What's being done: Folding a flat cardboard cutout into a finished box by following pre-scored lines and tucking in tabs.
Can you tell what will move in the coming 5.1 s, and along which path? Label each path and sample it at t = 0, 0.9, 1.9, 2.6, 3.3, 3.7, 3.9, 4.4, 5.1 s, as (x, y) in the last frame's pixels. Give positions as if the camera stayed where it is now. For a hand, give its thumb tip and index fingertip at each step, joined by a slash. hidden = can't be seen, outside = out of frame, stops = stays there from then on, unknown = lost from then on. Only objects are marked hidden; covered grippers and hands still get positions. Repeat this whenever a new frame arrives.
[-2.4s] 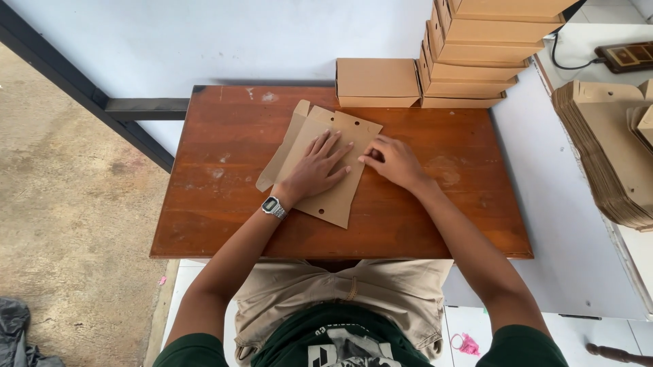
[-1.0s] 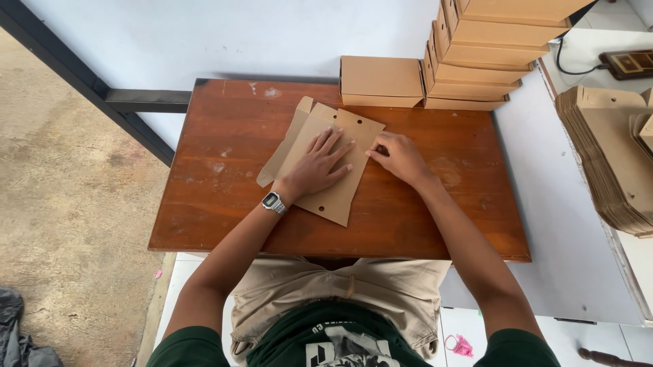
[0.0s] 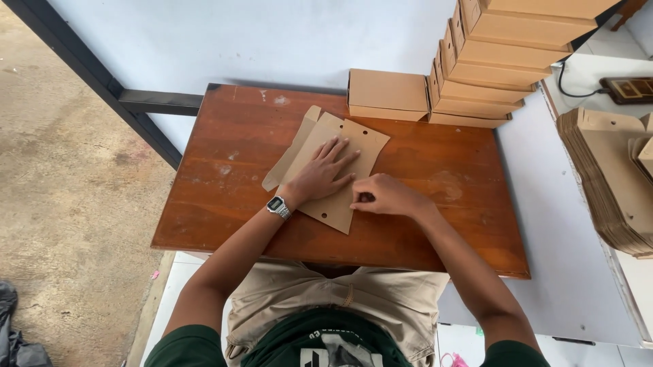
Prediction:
brown cardboard box cutout: (329, 169) (325, 162) (334, 165) (358, 165) (349, 174) (341, 172) (332, 170) (322, 185) (330, 172)
left hand: (356, 177)/(359, 155) (345, 147)/(337, 144) (348, 140)/(357, 133) (348, 147)/(347, 143) (368, 181)/(371, 158) (348, 181)/(351, 154) (331, 155)/(333, 140) (284, 96)/(281, 92) (354, 184)/(361, 165)
right hand: (350, 205)/(362, 205) (360, 171)/(359, 162) (356, 176)/(354, 141) (387, 142)/(394, 134) (400, 137)/(366, 147) (408, 130)/(371, 134) (376, 150)/(363, 136) (343, 185)/(338, 158) (374, 161)/(373, 158)

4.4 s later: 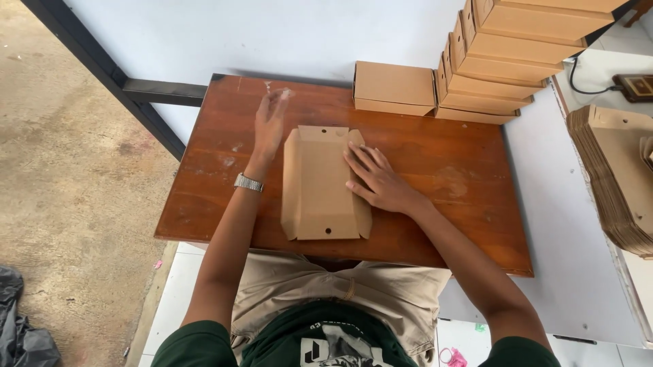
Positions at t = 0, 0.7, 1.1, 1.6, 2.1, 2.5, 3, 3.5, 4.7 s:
brown cardboard box cutout: (325, 183) (334, 169) (337, 171) (337, 173) (336, 169) stops
left hand: (289, 92)/(286, 87) (358, 182)/(365, 163) (366, 189)/(370, 163) (364, 190)/(372, 166) (365, 186)/(374, 162) stops
right hand: (347, 184)/(343, 156) (379, 159)/(378, 156) (392, 148)/(393, 146) (392, 145)/(394, 145) (393, 145)/(395, 146) (393, 141)/(395, 143) (390, 147)/(394, 151) (387, 157)/(390, 159) (370, 209)/(377, 204)

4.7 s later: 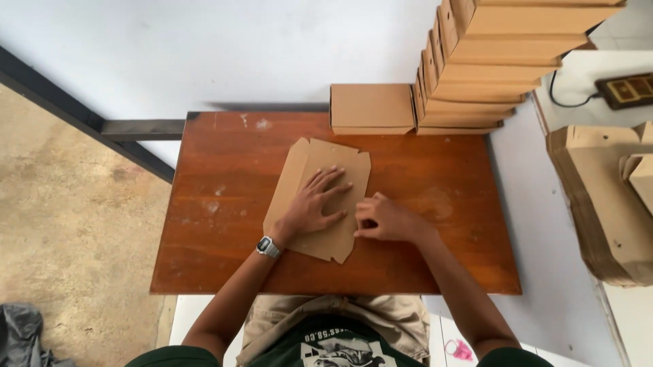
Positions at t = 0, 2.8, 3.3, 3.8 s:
brown cardboard box cutout: (318, 200) (295, 169) stops
right hand: (355, 237)/(362, 230) (87, 263)/(59, 250) (174, 238)/(193, 237) (156, 197)/(146, 204)

